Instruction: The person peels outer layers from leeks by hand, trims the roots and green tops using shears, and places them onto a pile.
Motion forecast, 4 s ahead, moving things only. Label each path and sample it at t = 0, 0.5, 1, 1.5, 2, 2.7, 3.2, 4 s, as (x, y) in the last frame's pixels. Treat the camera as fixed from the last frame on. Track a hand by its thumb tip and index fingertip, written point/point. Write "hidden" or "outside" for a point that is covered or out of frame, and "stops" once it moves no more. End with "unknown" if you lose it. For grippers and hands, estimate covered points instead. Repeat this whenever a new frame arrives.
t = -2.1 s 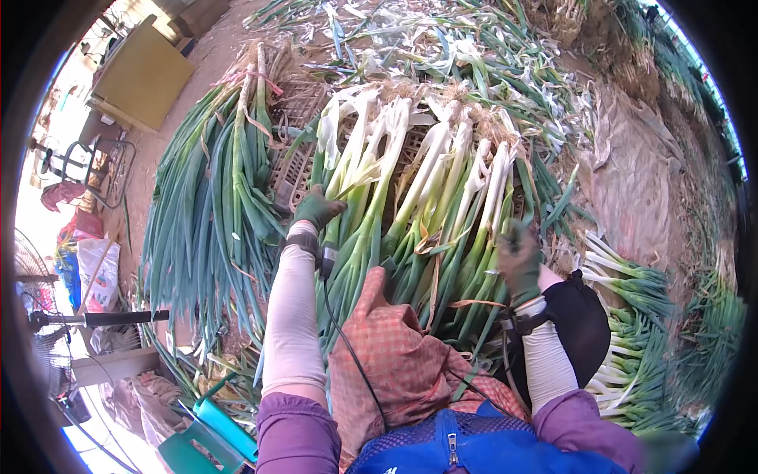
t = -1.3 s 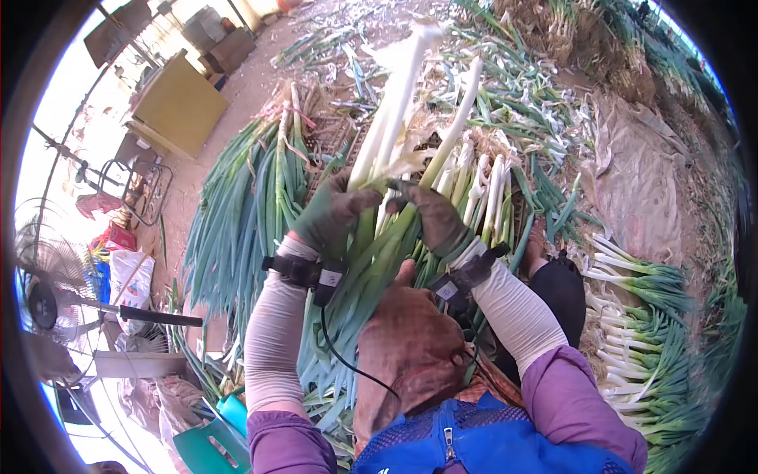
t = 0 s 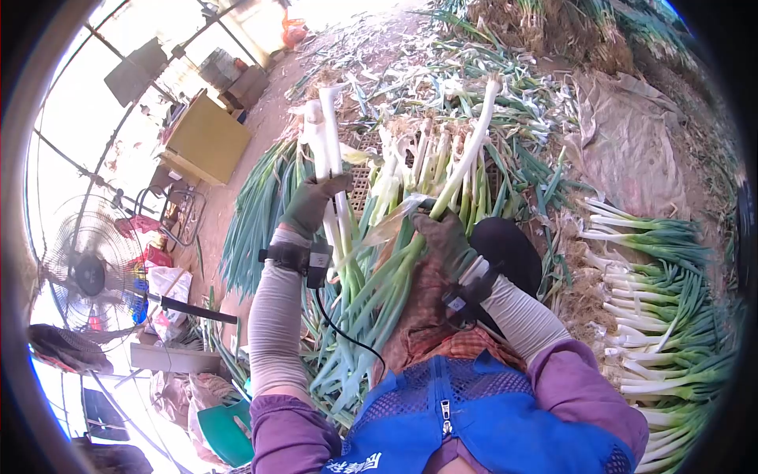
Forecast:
bunch of leeks: (355, 231) (369, 227) (361, 227) (376, 245) (381, 209) (369, 224) (376, 214) (316, 235)
left hand: (347, 177)/(351, 177) (365, 175)/(372, 169) (381, 218)/(384, 197) (394, 250)/(394, 234) (403, 207)/(399, 191) (390, 211)/(377, 201) (385, 208)/(360, 199) (331, 204)/(321, 194)
right hand: (411, 217)/(413, 214) (366, 257)/(380, 242) (403, 218)/(421, 175) (530, 69)/(514, 74) (398, 192)/(387, 156) (433, 155)/(431, 139) (389, 195)/(396, 186) (372, 210)/(373, 202)

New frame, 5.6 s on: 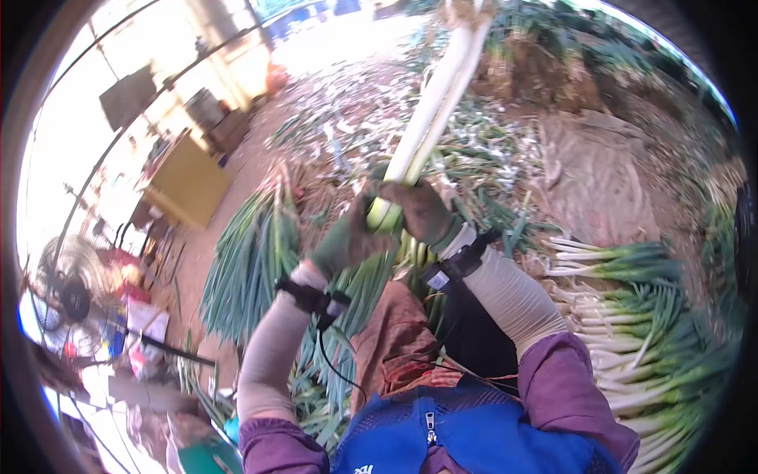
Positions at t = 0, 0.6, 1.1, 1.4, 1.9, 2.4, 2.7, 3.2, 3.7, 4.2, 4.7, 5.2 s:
bunch of leeks: (388, 207) (461, 233) (544, 290) (620, 293) hidden hidden hidden hidden hidden hidden hidden hidden
bunch of leeks: hidden hidden hidden hidden hidden hidden hidden (349, 236) (349, 236) (351, 247) (315, 197) (407, 212)
left hand: (398, 242)/(386, 188) (451, 263)/(451, 239) (501, 308)/(518, 277) (587, 274)/(609, 247) (573, 234)/(584, 211) (516, 265)/(521, 254) (396, 251)/(389, 245) (353, 265)/(350, 264) (300, 188)/(294, 174) (354, 271)/(345, 270) (318, 201)/(322, 207) (382, 200)/(385, 206)
right hand: (381, 197)/(373, 188) (474, 276)/(478, 255) (537, 295)/(541, 285) (615, 294)/(622, 281) unknown

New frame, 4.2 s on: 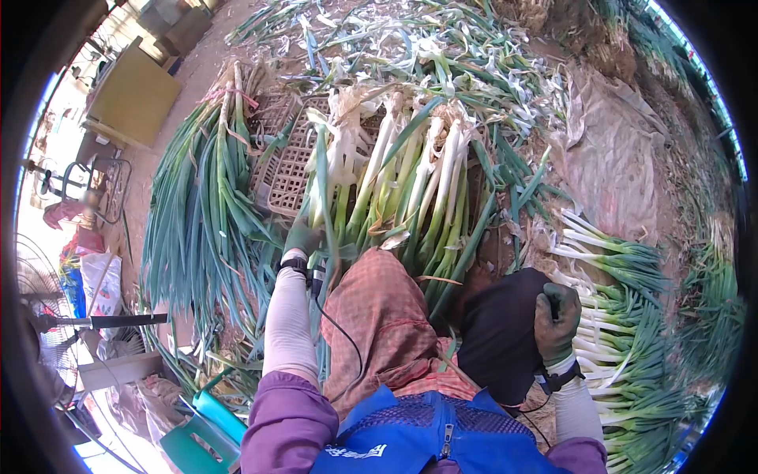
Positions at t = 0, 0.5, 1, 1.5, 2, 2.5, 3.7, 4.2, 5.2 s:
bunch of leeks: (322, 201) (255, 180) (438, 199) (495, 188) (388, 209) (429, 304) (365, 361) (426, 414) (387, 366)
left hand: (324, 224)/(312, 218) (269, 147)/(279, 151) (385, 149)/(387, 157) (347, 213)/(317, 200) (354, 220)/(353, 210) (377, 286)/(383, 248) (352, 295)/(347, 259) (414, 394)/(414, 350) (383, 351)/(358, 330)
right hand: (542, 298)/(549, 291) (462, 277)/(464, 253) (420, 196)/(412, 182) (475, 172)/(476, 171) (400, 216)/(395, 199) (391, 259)/(389, 236) (368, 343)/(405, 278) (472, 181)/(497, 147) (552, 246)/(554, 207)

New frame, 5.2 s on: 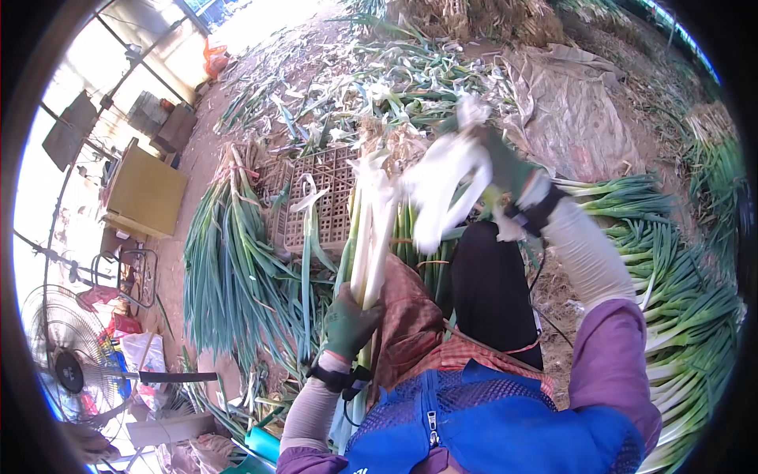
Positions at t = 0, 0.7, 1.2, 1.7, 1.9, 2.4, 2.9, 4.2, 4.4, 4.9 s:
bunch of leeks: (365, 284) (365, 285) (370, 268) (358, 261) (360, 256) (364, 256) (366, 254) (353, 256) (369, 259) (355, 263)
handful of white leek peels: (448, 178) (494, 143) (449, 209) (461, 173) (457, 192) (438, 204) (412, 244) (464, 133) (413, 158) (461, 151)
left hand: (378, 302)/(357, 293) (376, 302)/(360, 286) (370, 291)/(379, 277) (355, 283)/(369, 268) (358, 273)/(370, 261) (358, 262)/(374, 254) (390, 277)/(377, 247) (370, 274)/(367, 258) (380, 276)/(374, 260) (371, 294)/(375, 271)
right hand: (451, 167)/(438, 143) (503, 115)/(483, 113) (443, 181)/(423, 178) (456, 159)/(428, 159) (434, 182)/(406, 180) (431, 209)/(417, 203) (390, 229)/(376, 227) (479, 131)/(447, 127) (407, 161)/(400, 149) (455, 127)/(436, 127)

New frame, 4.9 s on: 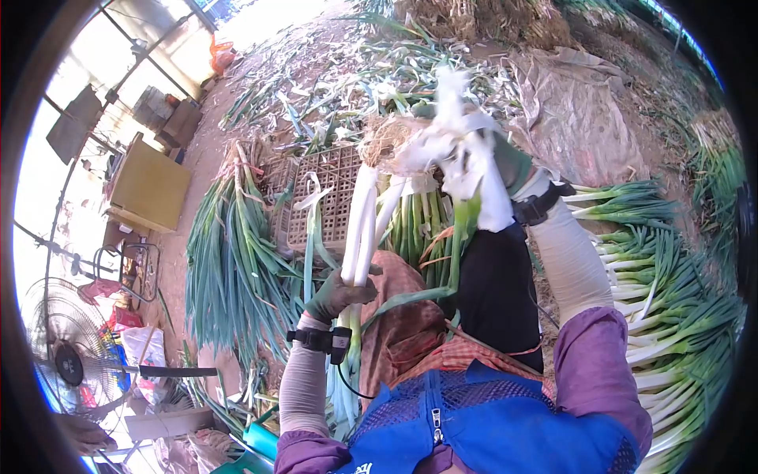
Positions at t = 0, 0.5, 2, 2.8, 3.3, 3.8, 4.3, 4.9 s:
bunch of leeks: (356, 263) (372, 273) (77, 259) (177, 191) (545, 252) hidden hidden hidden
right hand: (458, 130)/(440, 130) (447, 128)/(452, 130) (295, 267)/(289, 255) (288, 252)/(238, 215) (547, 249)/(541, 230) unknown

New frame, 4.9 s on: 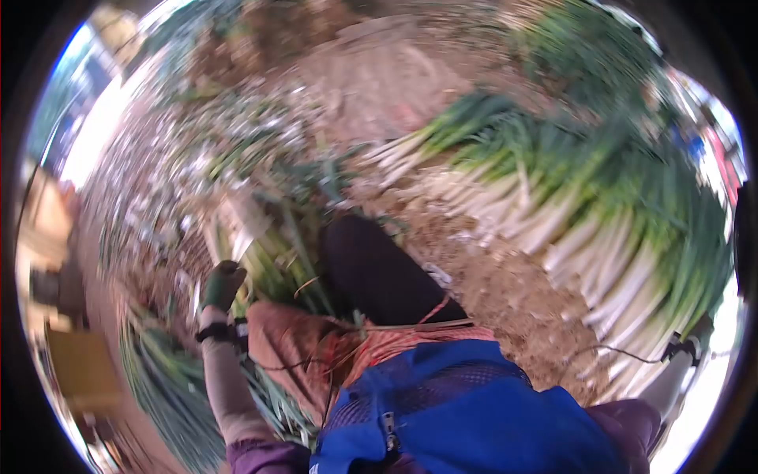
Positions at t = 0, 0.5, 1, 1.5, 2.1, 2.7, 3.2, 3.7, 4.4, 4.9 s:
bunch of leeks: hidden (228, 290) (219, 290) (227, 277) (180, 299) (212, 327) (230, 353) (240, 353) (234, 348) (237, 334)
handful of white leek peels: hidden hidden hidden hidden hidden hidden (208, 195) (222, 251) (218, 222) (220, 220)
left hand: (243, 271)/(237, 267) (231, 313)/(228, 312) (225, 301)/(221, 305) (235, 279)/(230, 283) (193, 311)/(194, 305) (230, 335)/(230, 328) (249, 363)/(251, 363) (261, 368)/(266, 369) (255, 358)/(260, 356) (258, 346)/(261, 343)
right hand: (695, 309)/(698, 307) (376, 171)/(369, 158) (272, 272)/(268, 266) (249, 276)/(252, 273) (216, 268)/(207, 267) (187, 214)/(180, 188) (208, 261)/(200, 237) (224, 275)/(222, 272) (217, 240)/(204, 233) (220, 247)/(210, 231)

